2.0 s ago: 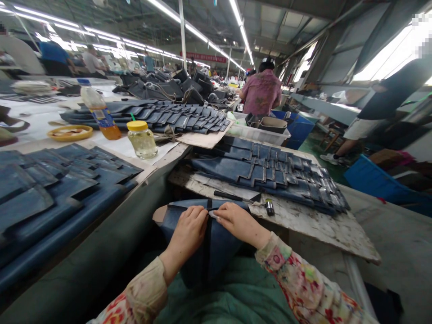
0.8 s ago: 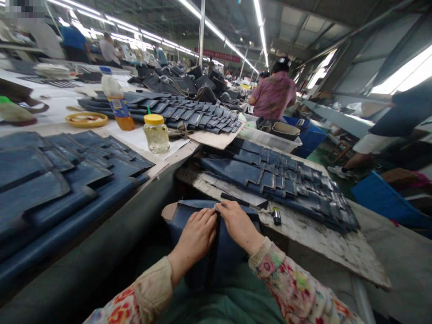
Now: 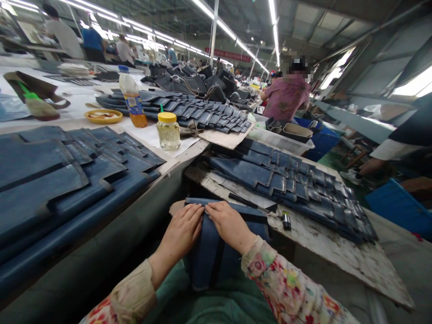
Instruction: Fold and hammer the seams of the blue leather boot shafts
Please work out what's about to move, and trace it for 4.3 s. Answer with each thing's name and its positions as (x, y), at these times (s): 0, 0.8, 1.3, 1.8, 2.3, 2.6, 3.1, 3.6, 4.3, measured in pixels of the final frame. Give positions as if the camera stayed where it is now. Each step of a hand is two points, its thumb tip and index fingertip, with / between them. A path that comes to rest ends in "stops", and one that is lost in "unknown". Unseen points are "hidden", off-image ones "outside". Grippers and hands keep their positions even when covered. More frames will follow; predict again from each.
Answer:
blue leather boot shaft with black tape: (217, 245) (218, 247) (228, 245) (243, 235) (235, 242) (230, 242) stops
small metal hammer with black grip: (265, 211) (265, 211) (265, 211) (269, 209) (264, 190) (226, 200) (236, 219) (215, 213) (216, 231)
left hand: (200, 221)/(205, 209) (191, 217)/(197, 205) (215, 210)/(217, 207) (254, 205)/(251, 201) (255, 195)/(247, 190) (209, 213)/(202, 210) (217, 230)/(209, 239) (197, 237)/(191, 245) (196, 247)/(191, 254)
right hand: (211, 216)/(204, 209) (206, 213)/(200, 208) (239, 223)/(230, 212) (254, 233)/(247, 218) (266, 228)/(258, 218) (277, 233)/(269, 220) (273, 247)/(265, 232) stops

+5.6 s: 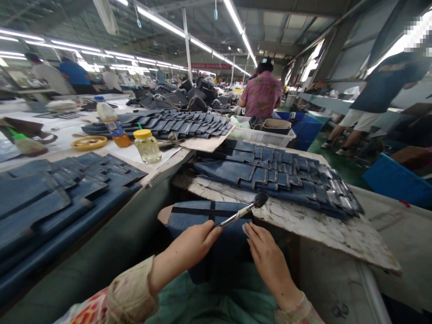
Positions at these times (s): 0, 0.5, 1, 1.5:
blue leather boot shaft with black tape: (216, 245) (214, 239) (213, 236) (209, 237)
small metal hammer with black grip: (235, 217) (243, 197) (248, 200) (248, 200)
left hand: (219, 230)/(213, 240) (235, 202)/(226, 201) (217, 190)/(219, 189) (169, 217)/(165, 208)
right hand: (252, 238)/(244, 225) (252, 238)/(244, 223) (252, 227)/(249, 211) (247, 211)/(247, 205)

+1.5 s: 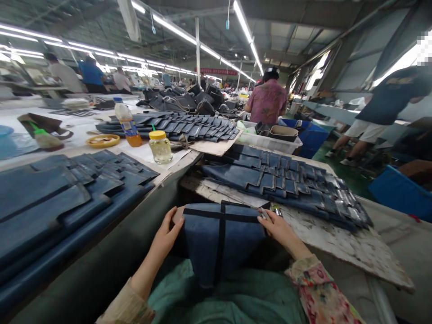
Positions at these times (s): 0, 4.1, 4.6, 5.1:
blue leather boot shaft with black tape: hidden hidden (41, 176) (173, 161)

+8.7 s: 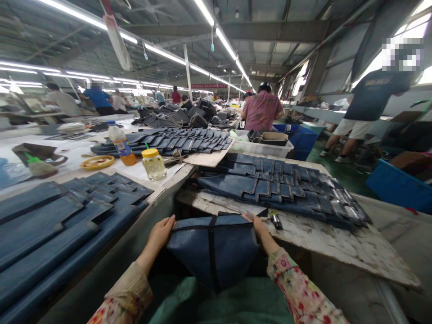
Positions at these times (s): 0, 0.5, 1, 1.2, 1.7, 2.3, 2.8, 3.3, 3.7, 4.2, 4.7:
blue leather boot shaft with black tape: (213, 248) (228, 248) (220, 251) (217, 248) (229, 252) (230, 261) (214, 248) (218, 242) (214, 242) (223, 251) (216, 255)
left hand: (177, 216)/(176, 226) (187, 214)/(189, 223) (181, 216)/(183, 224) (176, 216)/(178, 216) (233, 227)/(237, 218) (242, 240)/(252, 230) (245, 240)/(251, 234) (263, 242)/(264, 235) (253, 242)/(256, 235) (228, 242)/(235, 233) (212, 246)/(217, 232)
right hand: (241, 214)/(242, 219) (255, 217)/(256, 222) unknown

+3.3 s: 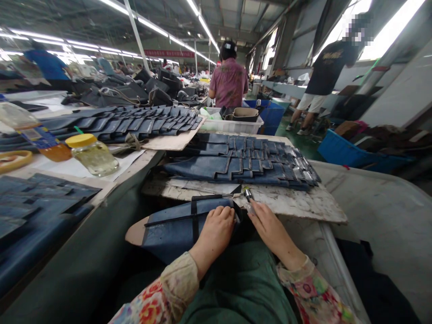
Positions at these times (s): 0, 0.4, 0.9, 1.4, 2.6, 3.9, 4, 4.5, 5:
blue leather boot shaft with black tape: (188, 230) (184, 232) (194, 238) (186, 244) (191, 240) (182, 248) (181, 249) (183, 235) (187, 244)
left hand: (234, 220)/(235, 212) (224, 222)/(227, 214) (199, 227)/(206, 217) (181, 236)/(186, 221) (184, 234)/(191, 224) (161, 240)/(168, 226) (157, 241)/(164, 227) (134, 246)/(135, 231) (146, 236)/(152, 227)
right hand: (251, 214)/(248, 201) (235, 217)/(228, 209) (214, 219)/(208, 212) (197, 223)/(190, 215) (199, 226)/(191, 221) (177, 228)/(170, 224) (171, 230)/(163, 226) (142, 238)/(135, 235) (188, 226)/(180, 221)

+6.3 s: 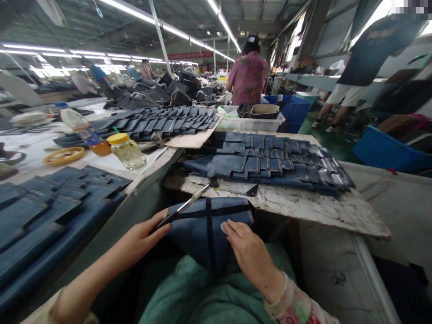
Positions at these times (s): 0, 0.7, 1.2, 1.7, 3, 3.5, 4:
small metal hammer with black grip: (189, 202) (178, 237) (173, 238) (193, 230) (187, 224) (143, 243) (186, 192)
left hand: (173, 224)/(174, 223) (152, 267)/(157, 265) (149, 273)/(155, 267) (171, 254)/(175, 252) (166, 254)/(169, 260) (113, 287)/(119, 277) (173, 203)/(170, 200)
right hand: (232, 237)/(222, 225) (234, 238)/(225, 226) (234, 237)/(225, 225) (241, 238)/(231, 226) (244, 240)/(235, 227) (243, 240)/(233, 227) (246, 234)/(242, 216)

